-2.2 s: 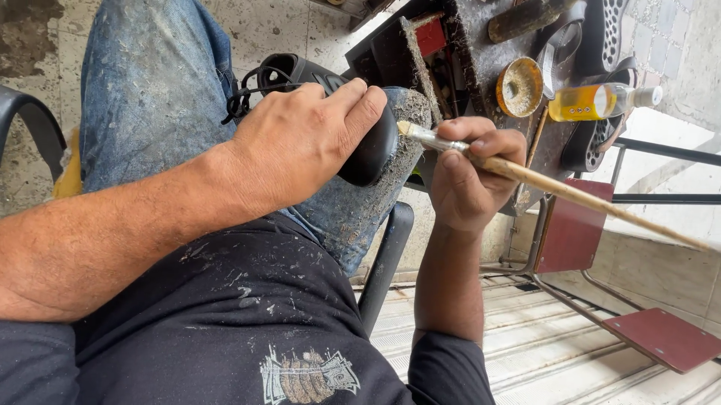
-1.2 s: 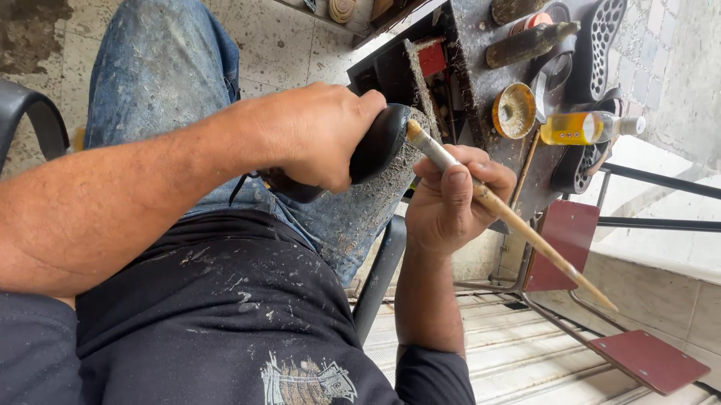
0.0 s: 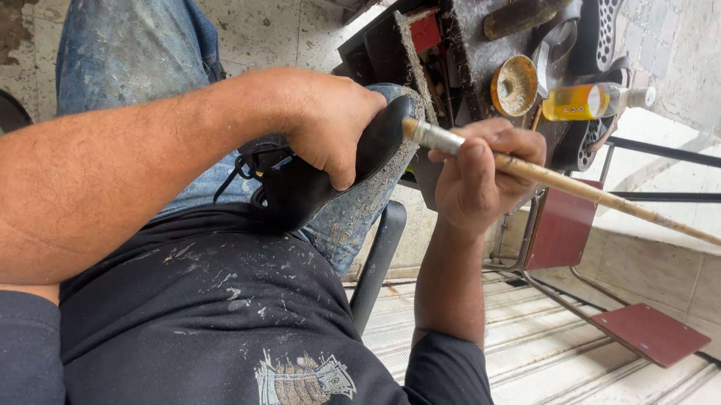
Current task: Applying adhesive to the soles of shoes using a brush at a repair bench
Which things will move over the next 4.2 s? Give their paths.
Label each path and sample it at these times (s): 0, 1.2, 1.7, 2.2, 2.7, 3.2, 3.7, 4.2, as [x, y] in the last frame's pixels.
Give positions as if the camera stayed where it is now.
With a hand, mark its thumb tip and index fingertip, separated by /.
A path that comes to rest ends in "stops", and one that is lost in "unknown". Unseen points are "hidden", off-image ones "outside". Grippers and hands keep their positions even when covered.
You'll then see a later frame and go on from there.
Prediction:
black shoe with white underside: [315, 180] [371, 121] [369, 120] [358, 119] [341, 125] [355, 113] [333, 93] [301, 89]
long wooden-handled brush: [558, 182] [524, 182] [522, 195] [515, 218] [517, 235] [530, 191] [606, 228] [608, 98]
left hand: [340, 187]/[359, 138] [368, 130]/[392, 103] [358, 135]/[384, 122] [349, 127]/[376, 124] [338, 129]/[373, 111] [367, 135]/[358, 68] [339, 140]/[352, 42] [282, 67]/[313, 59]
right hand: [473, 144]/[489, 145] [456, 151]/[466, 155] [441, 169]/[459, 166] [425, 193]/[445, 197] [414, 196]/[431, 200] [427, 148]/[446, 155] [520, 131]/[538, 141] [530, 91]/[545, 87]

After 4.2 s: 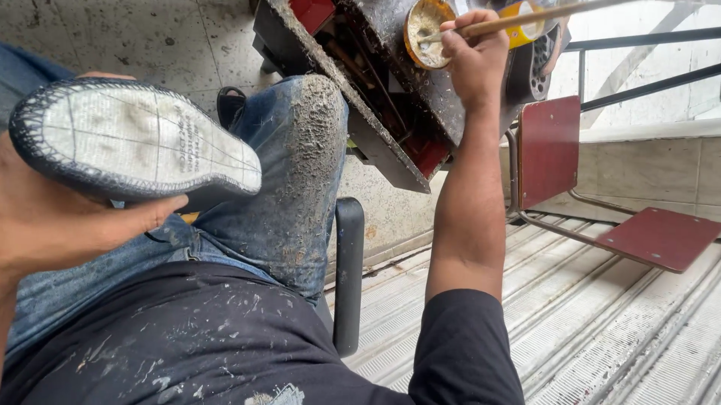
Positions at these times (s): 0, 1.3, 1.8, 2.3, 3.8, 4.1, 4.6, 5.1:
black shoe with white underside: [137, 141] [143, 139] [221, 197] [264, 209] [254, 208] [256, 208] [252, 213] [256, 208]
long wooden-handled brush: [530, 17] [584, 1] [509, 169] [440, 193] [440, 202] [439, 207] [450, 189] [450, 225]
left hand: [95, 126]/[138, 101] [169, 201]/[123, 82] [220, 200]/[250, 125] [275, 195]/[291, 170] [270, 192]/[286, 168] [269, 197]/[284, 164] [264, 196]/[288, 164] [266, 196]/[292, 161]
right hand: [446, 35]/[458, 26] outside/[491, 4] [425, 140]/[454, 126] [366, 182]/[380, 176] [338, 189]/[350, 189] [336, 194]/[349, 196] [354, 163]/[365, 164] [338, 187]/[350, 188]

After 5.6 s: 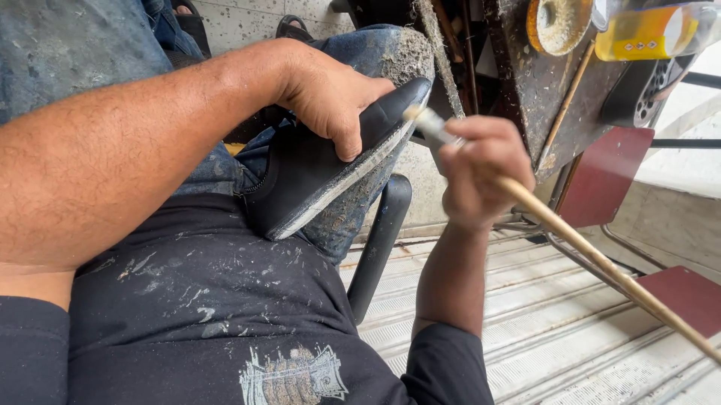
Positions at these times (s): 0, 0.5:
long wooden-handled brush: [563, 233] [575, 173]
left hand: [344, 159]/[374, 123] [329, 148]/[385, 121]
right hand: [440, 159]/[452, 163] [436, 146]/[450, 147]

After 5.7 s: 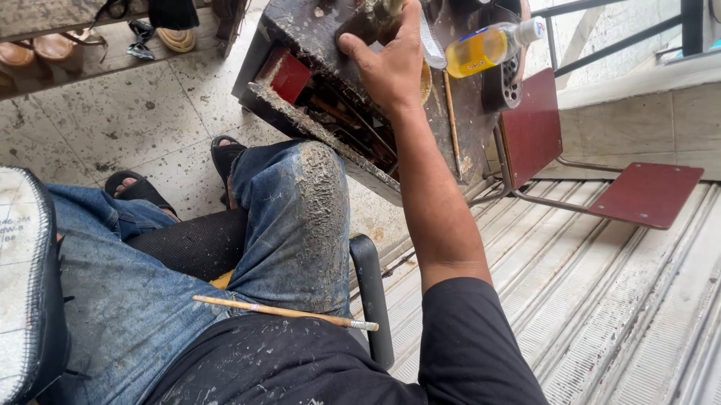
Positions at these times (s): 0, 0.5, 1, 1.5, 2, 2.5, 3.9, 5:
black shoe with white underside: hidden [78, 272] [222, 254] [224, 256] [237, 267] [300, 245] [301, 236] [302, 238]
long wooden-handled brush: [286, 312] [286, 312] [286, 312] [317, 310] [583, 201] [541, 92] [461, 251] [449, 272]
dark grimy glass bottle: [372, 20] [363, 42] [363, 42] [363, 42] hidden hidden hidden hidden
right hand: [343, 40]/[385, 15] [408, 122]/[407, 123] [346, 285]/[347, 282] [364, 323]/[360, 317] [507, 154]/[512, 156] [460, 86]/[467, 87] [378, 213]/[390, 207] [366, 241]/[376, 235]

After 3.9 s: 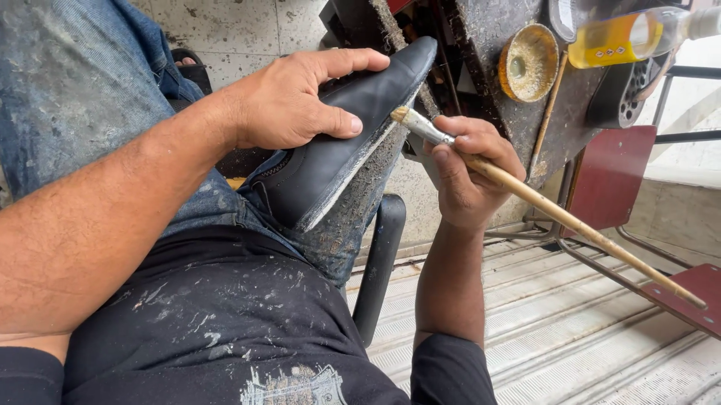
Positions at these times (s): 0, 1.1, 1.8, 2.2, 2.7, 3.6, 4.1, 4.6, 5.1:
black shoe with white underside: [338, 141] [339, 143] [337, 141] [343, 137] [343, 135] [340, 130] [340, 125] [351, 134] [347, 131]
long wooden-handled brush: [546, 207] [528, 217] [546, 210] [610, 134] [618, 101] [541, 186] [572, 165] [593, 124] [696, 111]
left hand: [351, 129]/[388, 64] [348, 132]/[387, 66] [345, 132]/[386, 70] [337, 141]/[378, 79] [333, 144]/[375, 87] [327, 138]/[359, 78] [317, 135]/[344, 76] [328, 145]/[358, 85] [322, 135]/[302, 102]
right hand: [439, 148]/[457, 144] [414, 169]/[428, 167] [436, 147]/[448, 147] [490, 72]/[499, 72] [497, 72]/[508, 69] [410, 147]/[425, 146] [436, 123]/[446, 130] [473, 69]/[481, 77] [557, 77]/[571, 77]

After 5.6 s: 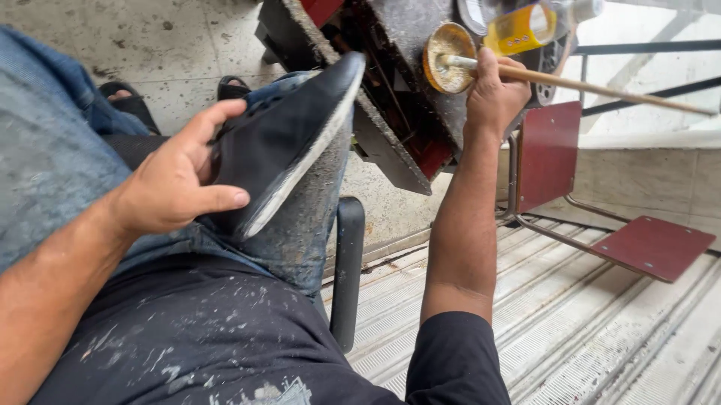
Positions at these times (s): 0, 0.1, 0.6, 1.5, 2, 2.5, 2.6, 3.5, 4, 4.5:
long wooden-handled brush: [577, 85] [572, 104] [449, 237] [471, 220] [430, 242] [440, 268] [408, 292] [475, 194] [418, 186] [410, 271]
left hand: [245, 199]/[247, 107] [251, 192]/[252, 92] [264, 190]/[265, 96] [261, 193]/[266, 101] [266, 191]/[267, 98] [263, 194]/[268, 100] stops
right hand: [487, 50]/[491, 60] [507, 58]/[508, 68] [345, 220]/[365, 209] [366, 157]/[386, 156] [320, 224]/[339, 219] [324, 222]/[341, 221] [307, 246]/[327, 247] [374, 152]/[389, 152] [341, 187]/[362, 178] [296, 262]/[314, 259]

